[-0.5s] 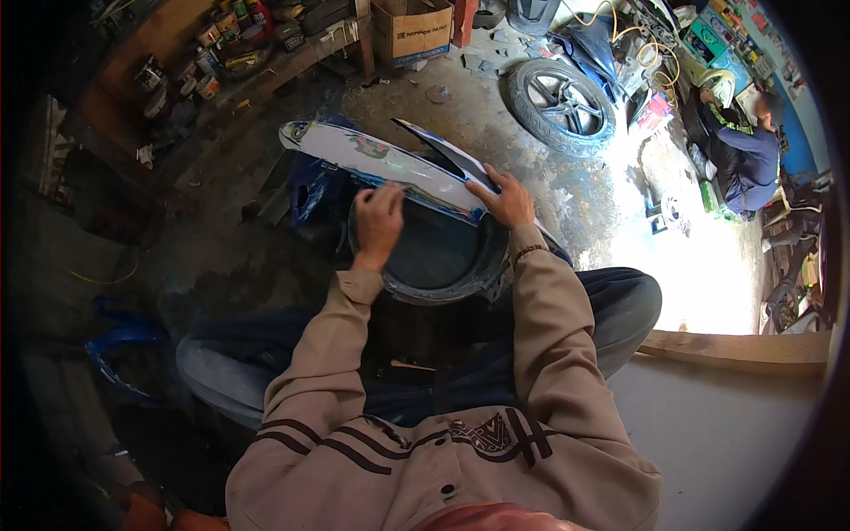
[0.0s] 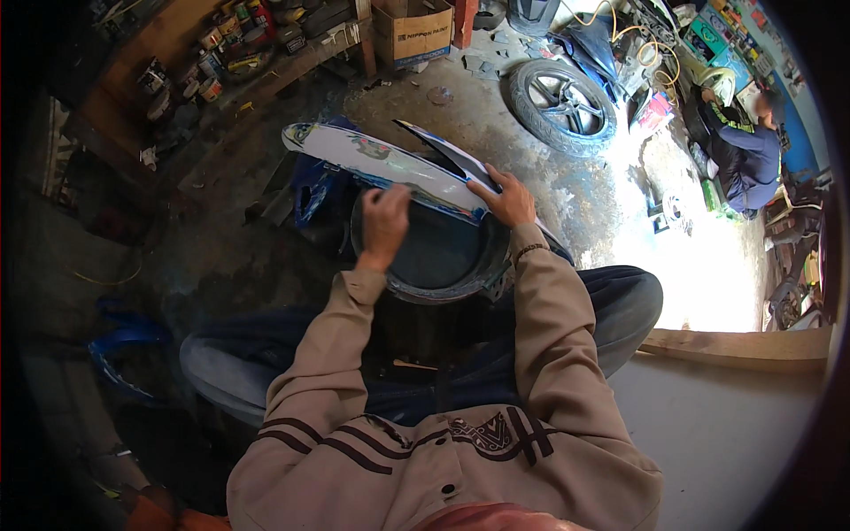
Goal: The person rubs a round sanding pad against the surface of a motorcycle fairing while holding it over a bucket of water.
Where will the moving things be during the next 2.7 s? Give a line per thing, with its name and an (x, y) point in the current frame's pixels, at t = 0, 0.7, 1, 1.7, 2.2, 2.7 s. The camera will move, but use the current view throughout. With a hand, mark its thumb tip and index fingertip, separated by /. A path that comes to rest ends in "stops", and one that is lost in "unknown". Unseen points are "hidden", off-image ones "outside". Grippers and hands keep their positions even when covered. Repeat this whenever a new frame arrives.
small round sanding pad: (400, 191) (434, 205) (415, 194) (446, 209) (434, 203) (434, 205)
left hand: (410, 198)/(411, 193) (433, 214)/(437, 207) (423, 207)/(425, 202) (445, 218)/(449, 212) (434, 208)/(437, 203) (431, 210)/(434, 206)

